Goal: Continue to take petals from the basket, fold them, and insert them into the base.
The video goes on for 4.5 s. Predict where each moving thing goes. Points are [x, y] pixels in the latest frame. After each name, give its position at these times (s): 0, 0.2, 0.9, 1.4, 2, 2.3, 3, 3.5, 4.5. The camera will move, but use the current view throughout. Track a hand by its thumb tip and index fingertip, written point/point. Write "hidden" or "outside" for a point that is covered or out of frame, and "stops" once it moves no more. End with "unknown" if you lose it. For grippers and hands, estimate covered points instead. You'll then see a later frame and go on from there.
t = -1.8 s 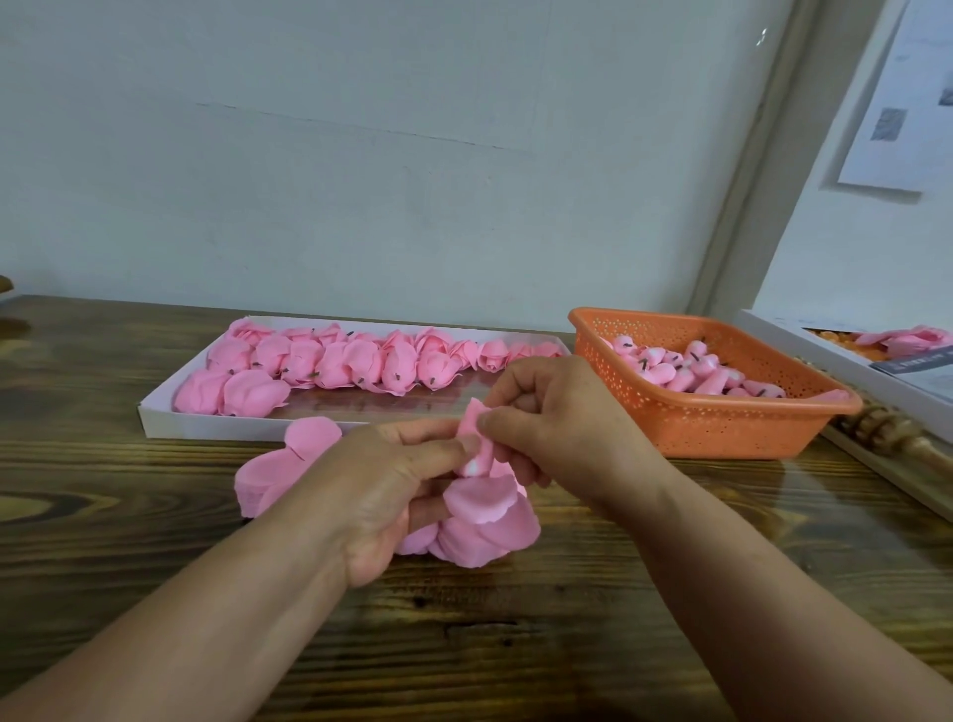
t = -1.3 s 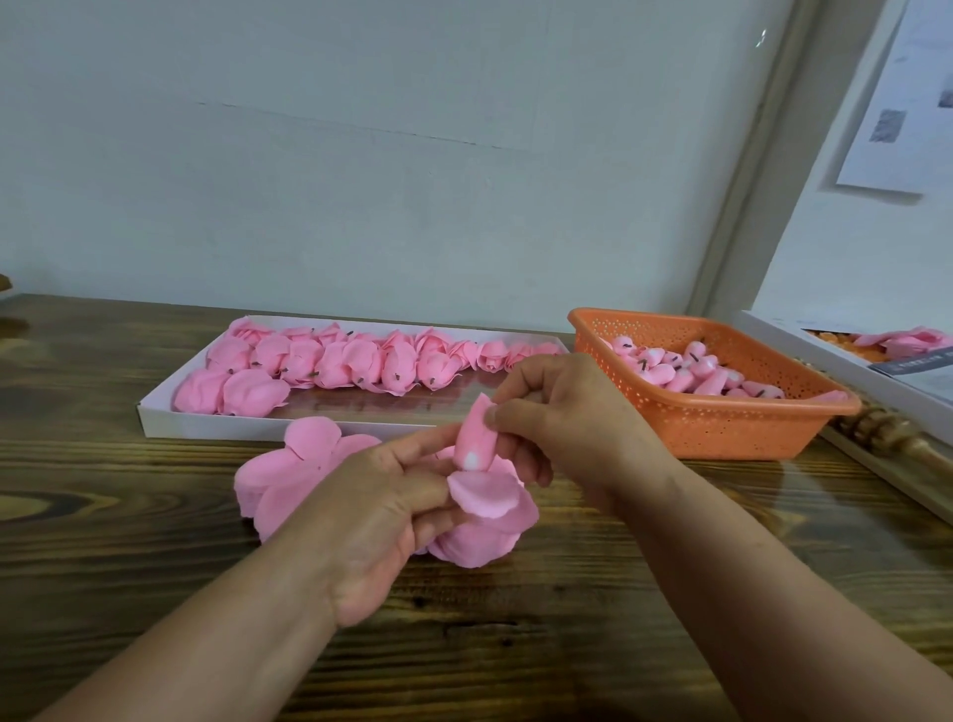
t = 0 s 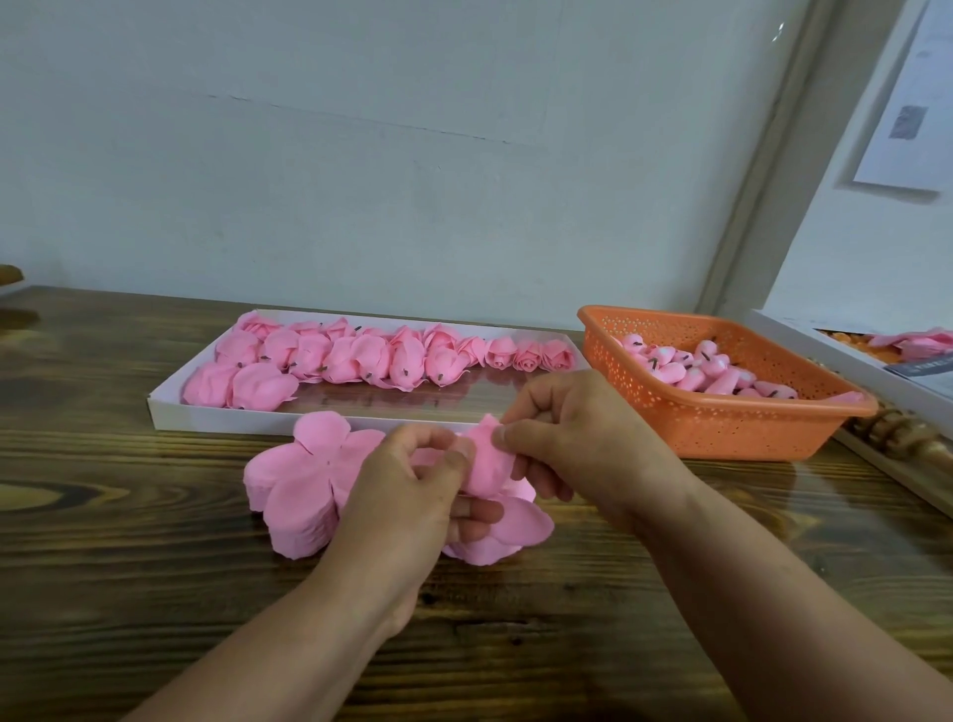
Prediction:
pink artificial rose with foldable petals: [485, 462] [476, 462] [481, 444] [475, 433] [473, 423] [469, 425] [486, 427] [499, 427] [493, 431]
left hand: [471, 436]/[473, 434] [447, 444]/[453, 442] [478, 446]/[493, 402] [472, 429]/[487, 413] [474, 425]/[491, 411] [470, 426]/[483, 411] [481, 425]/[501, 432] [492, 426]/[510, 445] [497, 424]/[509, 437]
right hand: [496, 434]/[506, 450] [494, 437]/[502, 450] [490, 451]/[498, 440] [493, 376]/[512, 406] [448, 531]/[471, 465] [506, 493]/[485, 431] [496, 488]/[494, 484] [496, 488]/[510, 458] [569, 496]/[537, 444]

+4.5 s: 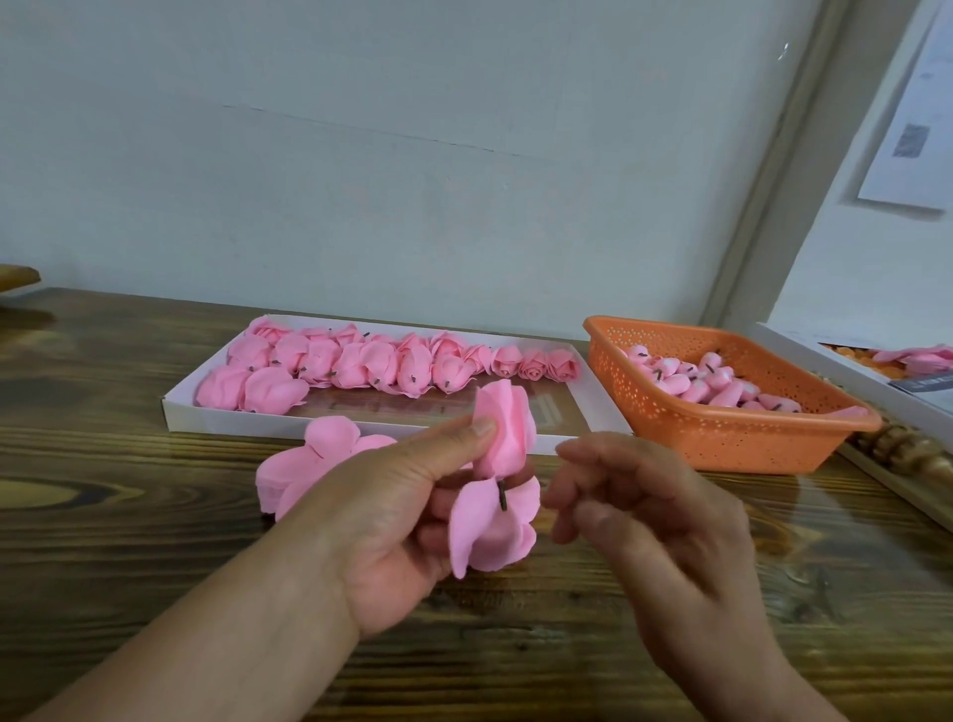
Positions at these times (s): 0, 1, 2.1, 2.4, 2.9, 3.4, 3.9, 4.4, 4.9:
pink artificial rose with foldable petals: [505, 439] [529, 458] [536, 456] [534, 462] [543, 462] [530, 459] [537, 456] [533, 462] [547, 459]
left hand: [509, 432]/[520, 445] [531, 463]/[546, 460] [527, 453]/[558, 427] [530, 469]/[553, 446] [530, 468]/[551, 455] [525, 467]/[543, 439] [563, 499]/[564, 441] [508, 454]/[549, 449] [532, 537]/[542, 509]
right hand: [579, 503]/[549, 452] [598, 499]/[589, 485] [543, 457]/[538, 437] [544, 460]/[538, 389] [533, 493]/[526, 407] [542, 469]/[516, 410] [517, 475]/[517, 404] [545, 461]/[526, 398] [560, 458]/[539, 399]

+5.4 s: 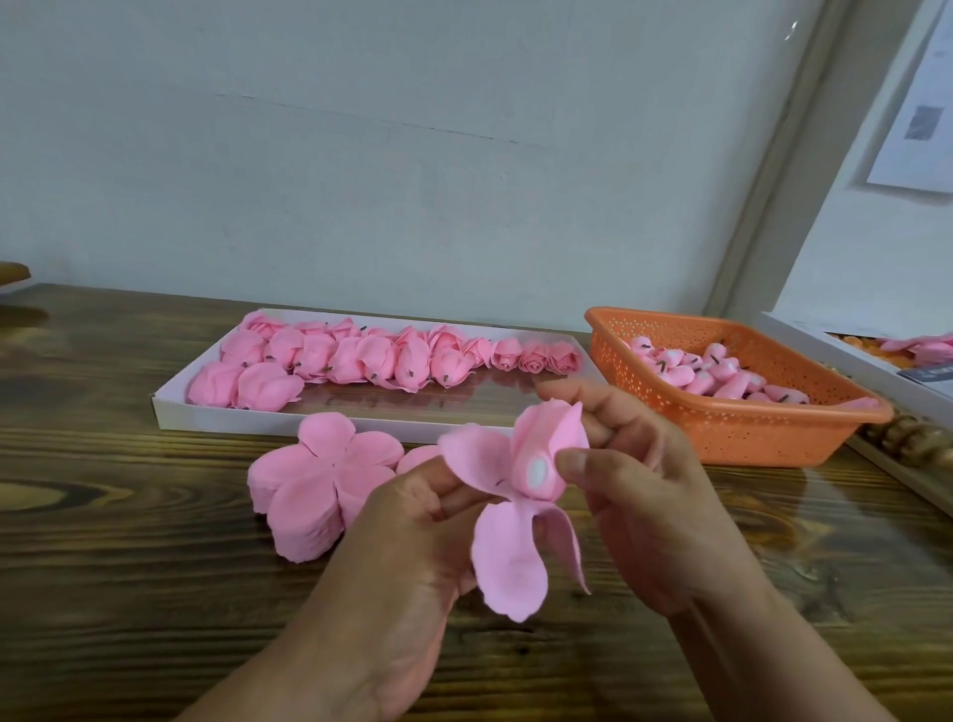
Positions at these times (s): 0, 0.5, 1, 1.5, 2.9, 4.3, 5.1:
pink artificial rose with foldable petals: [538, 466] [528, 474] [523, 475] [512, 456] [503, 477] [512, 449] [495, 449]
left hand: [561, 501]/[565, 462] [496, 483]/[522, 472] [508, 482]/[542, 495] [486, 450]/[506, 469] [488, 476]/[502, 445] [426, 441]/[463, 404] [477, 445]/[486, 440]
right hand: [550, 471]/[535, 403] [535, 490]/[524, 423] [519, 506]/[512, 468] [501, 478]/[505, 409] [498, 437]/[492, 450] [529, 411]/[525, 421] [511, 417]/[506, 424]

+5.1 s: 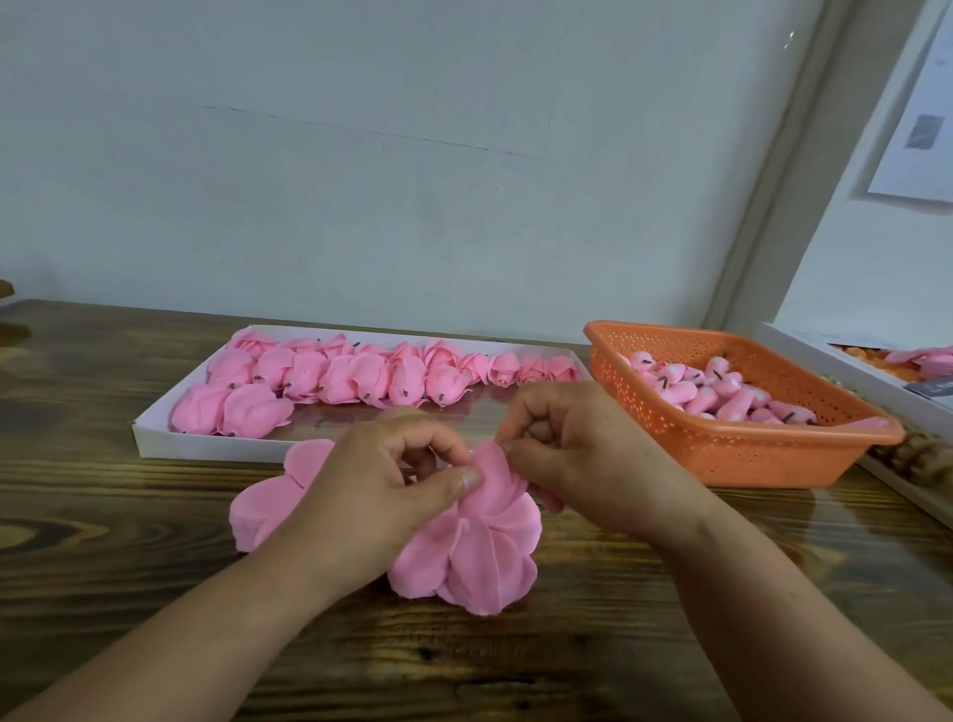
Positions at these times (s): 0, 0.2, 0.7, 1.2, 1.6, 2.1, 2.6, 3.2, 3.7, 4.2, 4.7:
pink artificial rose with foldable petals: [491, 484] [489, 484] [470, 497] [471, 505] [472, 501] [445, 462] [438, 462] [460, 459] [431, 460] [431, 468] [443, 472]
left hand: [473, 479]/[481, 477] [475, 482]/[502, 448] [473, 479]/[499, 468] [471, 489]/[493, 472] [472, 484]/[504, 484] [434, 447]/[472, 455] [442, 454]/[472, 454] [454, 470]/[472, 455] [429, 435]/[465, 433] [443, 453]/[458, 429] [423, 435]/[469, 435]
right hand: [508, 448]/[503, 458] [499, 448]/[499, 457] [472, 451]/[471, 464] [471, 462]/[464, 471] [468, 450]/[452, 444] [485, 498]/[469, 472] [449, 484]/[439, 470] [465, 463]/[456, 461] [461, 477]/[465, 476] [427, 489]/[442, 462] [442, 464]/[451, 462]

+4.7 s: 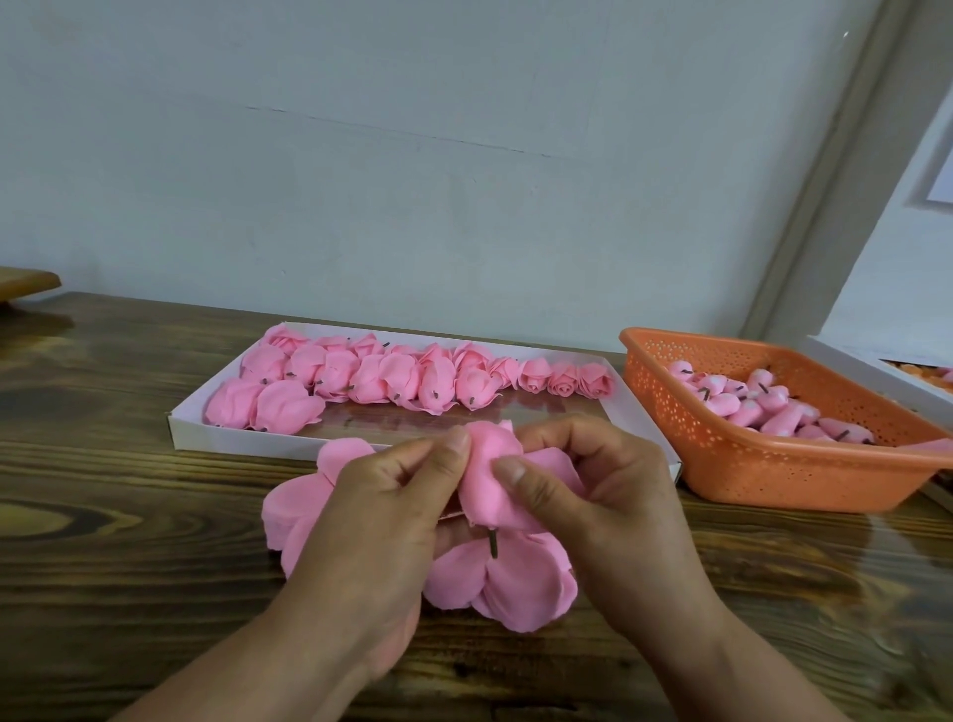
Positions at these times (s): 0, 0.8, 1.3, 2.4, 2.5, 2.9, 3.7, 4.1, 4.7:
pink artificial rose with foldable petals: [488, 476] [484, 478] [481, 446] [512, 452] [508, 453] [490, 454] [508, 475] [510, 479] [509, 484]
left hand: [469, 437]/[515, 439] [477, 437]/[504, 443] [467, 446]/[475, 428] [507, 470]/[509, 454] [517, 482]/[510, 445] [519, 487]/[515, 443] [493, 485]/[518, 475] [489, 487]/[520, 477] [497, 493]/[528, 468]
right hand: [488, 468]/[497, 467] [490, 468]/[474, 418] [474, 507]/[492, 475] [517, 455]/[510, 472] [511, 460]/[509, 480] [508, 460]/[503, 428] [535, 443]/[520, 472] [518, 491]/[520, 496] [519, 468]/[530, 494]

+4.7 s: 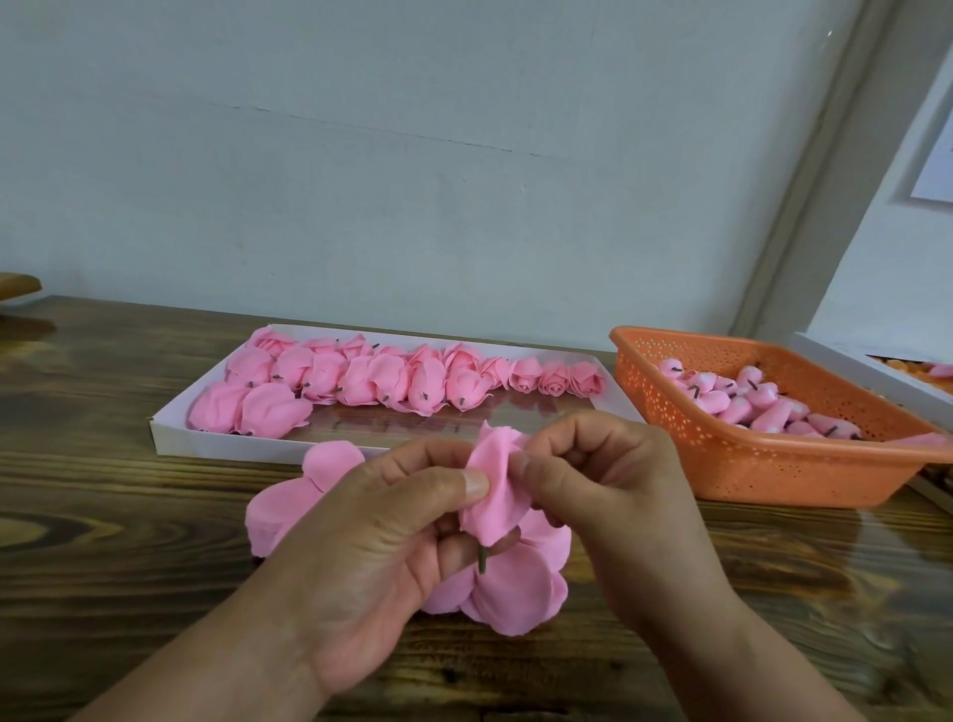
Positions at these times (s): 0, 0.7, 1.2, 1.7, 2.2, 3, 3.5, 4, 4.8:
pink artificial rose with foldable petals: [496, 485] [492, 485] [487, 472] [491, 501] [521, 517] [509, 432] [506, 445] [518, 467] [510, 476]
left hand: [483, 494]/[515, 469] [483, 496]/[510, 471] [512, 497]/[507, 465] [528, 520]/[525, 476] [509, 471]/[571, 534] [505, 422]/[538, 444] [505, 440]/[540, 454] [522, 451]/[560, 481] [544, 479]/[565, 511]
right hand: [506, 468]/[516, 495] [497, 466]/[516, 490] [473, 485]/[504, 409] [499, 481]/[506, 485] [534, 473]/[516, 477] [513, 441]/[500, 460] [513, 443]/[506, 461] [511, 441]/[523, 485] [505, 447]/[521, 486]

